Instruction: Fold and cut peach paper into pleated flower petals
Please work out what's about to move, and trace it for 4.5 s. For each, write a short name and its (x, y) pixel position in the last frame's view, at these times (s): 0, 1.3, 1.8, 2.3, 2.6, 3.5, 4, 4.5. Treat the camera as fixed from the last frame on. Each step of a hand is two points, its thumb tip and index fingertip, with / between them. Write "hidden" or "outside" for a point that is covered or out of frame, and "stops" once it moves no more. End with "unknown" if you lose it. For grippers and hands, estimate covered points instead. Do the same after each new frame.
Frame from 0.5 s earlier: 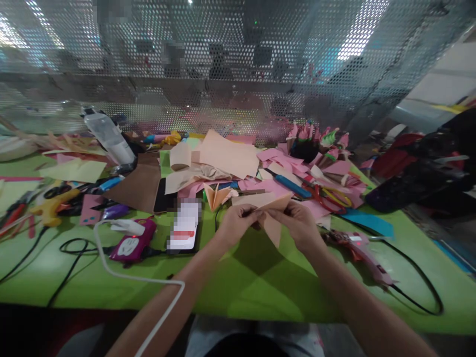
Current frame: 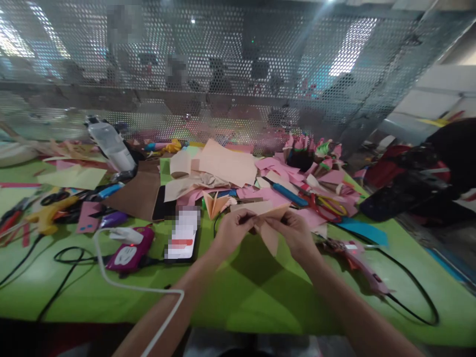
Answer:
folded peach paper sheet: (269, 225) (272, 234) (263, 216) (270, 221) (275, 226) (264, 212) (267, 215) (272, 215)
left hand: (260, 218)/(260, 221) (265, 224)/(261, 229) (258, 211)/(256, 216) (255, 218)/(260, 211) (252, 219)/(258, 214) (257, 219)/(263, 218) (262, 223)/(262, 228) (259, 215)/(257, 221)
right hand: (265, 220)/(265, 215) (281, 207)/(285, 211) (267, 217)/(267, 215) (271, 219)/(270, 212) (275, 219)/(273, 216) (267, 219)/(268, 211) (266, 219)/(267, 218) (280, 209)/(282, 211)

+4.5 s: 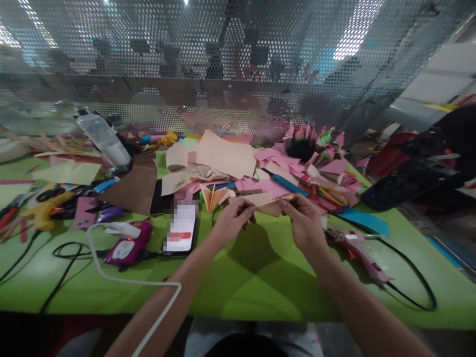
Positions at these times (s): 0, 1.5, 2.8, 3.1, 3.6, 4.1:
folded peach paper sheet: (271, 207) (259, 203) (256, 210) (252, 213) (249, 213) (246, 215)
left hand: (257, 207)/(255, 213) (252, 210)/(251, 218) (250, 203)/(247, 207) (246, 197)/(242, 206) (250, 200)/(248, 208) (240, 195)/(248, 208)
right hand: (279, 201)/(280, 203) (259, 214)/(262, 219) (268, 207)/(271, 211) (261, 215)/(266, 219) (257, 215)/(261, 220) (257, 219)/(262, 224)

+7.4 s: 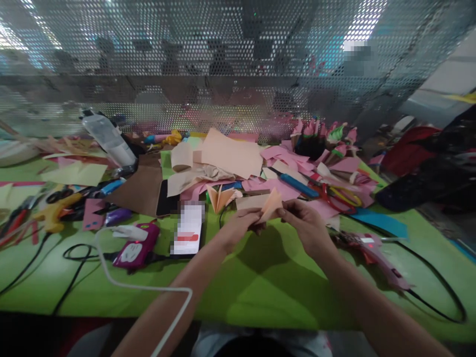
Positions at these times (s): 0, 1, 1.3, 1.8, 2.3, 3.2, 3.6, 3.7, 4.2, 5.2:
folded peach paper sheet: (271, 207) (276, 211) (276, 210) (274, 210) (275, 210) (274, 207) (276, 207) (277, 208) (273, 214) (271, 218)
left hand: (266, 212)/(268, 219) (266, 209)/(261, 216) (264, 206)/(261, 213) (264, 204)/(259, 211) (263, 204)/(259, 208) (262, 205)/(262, 206) (263, 209)/(266, 207) (265, 210)/(269, 206) (265, 216)/(274, 216) (265, 216)/(269, 222)
right hand: (276, 210)/(278, 212) (285, 206)/(286, 207) (285, 206)/(287, 207) (283, 207)/(284, 207) (284, 207)/(285, 207) (282, 208)/(283, 206) (282, 206)/(283, 209) (280, 207)/(281, 210) (277, 211)/(279, 211) (276, 212)/(275, 208)

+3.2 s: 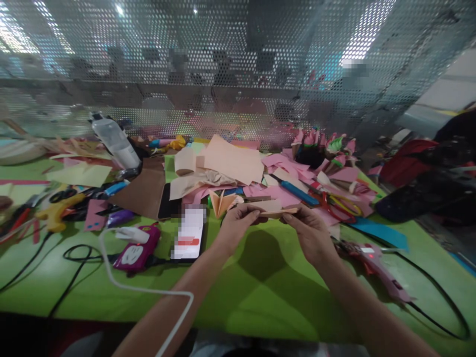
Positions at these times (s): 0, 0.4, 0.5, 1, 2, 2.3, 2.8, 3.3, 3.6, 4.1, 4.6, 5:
folded peach paper sheet: (276, 213) (278, 213) (278, 214) (275, 220) (272, 224) (277, 219) (277, 218) (278, 220) (279, 220) (280, 220) (274, 213) (274, 215)
left hand: (264, 211)/(263, 212) (265, 215)/(267, 213) (266, 216)/(270, 212) (267, 222)/(275, 222) (267, 222)/(270, 228) (262, 215)/(262, 225) (266, 214)/(264, 220) (270, 220)/(268, 227) (268, 220)/(266, 233) (268, 221)/(264, 233) (268, 219)/(262, 227) (268, 221)/(262, 228)
right hand: (284, 214)/(284, 213) (283, 213)/(284, 215) (282, 214)/(283, 216) (279, 217)/(280, 217) (278, 218)/(276, 215) (286, 212)/(287, 211) (288, 209)/(289, 210) (273, 221)/(271, 219) (275, 219)/(275, 218) (280, 216)/(279, 218) (269, 221)/(273, 227) (269, 224)/(270, 223)

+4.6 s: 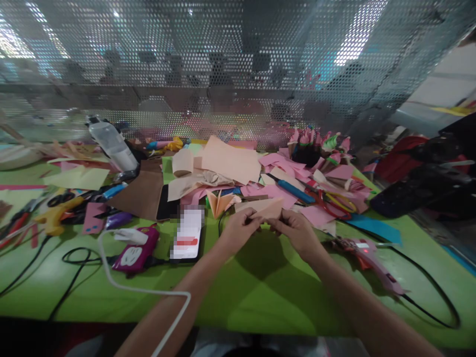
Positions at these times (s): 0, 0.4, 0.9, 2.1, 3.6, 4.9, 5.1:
folded peach paper sheet: (271, 211) (271, 214) (285, 207) (274, 210) (272, 214) stops
left hand: (264, 218)/(259, 225) (265, 220)/(260, 227) (227, 203)/(216, 184) (256, 215)/(247, 211) (254, 212)/(259, 198) (272, 223)/(276, 217) (270, 218)/(274, 214)
right hand: (266, 220)/(270, 225) (266, 222)/(267, 222) (278, 214)/(281, 212) (277, 214)/(278, 208) (285, 224)/(279, 222) (269, 218)/(274, 213) (274, 215)/(278, 210)

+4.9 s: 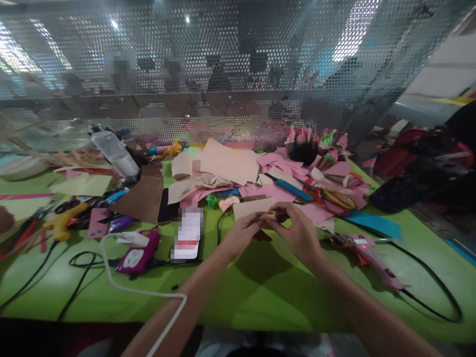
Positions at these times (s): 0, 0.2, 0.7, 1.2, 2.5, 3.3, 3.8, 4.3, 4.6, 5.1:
folded peach paper sheet: (268, 218) (268, 216) (267, 218) (265, 214) (260, 215) (261, 216) (259, 217) (255, 219) (259, 217) (261, 217)
left hand: (268, 222)/(273, 216) (266, 218)/(270, 214) (269, 221)/(273, 215) (263, 216)/(267, 210) (261, 212)/(261, 216) (261, 212)/(257, 220) (260, 210)/(259, 218) (256, 209)/(254, 214) (263, 213)/(255, 218) (262, 217)/(255, 221)
right hand: (266, 217)/(270, 212) (270, 214)/(274, 209) (274, 213)/(274, 214) (270, 212)/(272, 216) (269, 219)/(270, 212) (272, 214)/(274, 219) (272, 214)/(274, 220) (269, 217)/(272, 224) (271, 216)/(276, 224) (270, 216)/(272, 221)

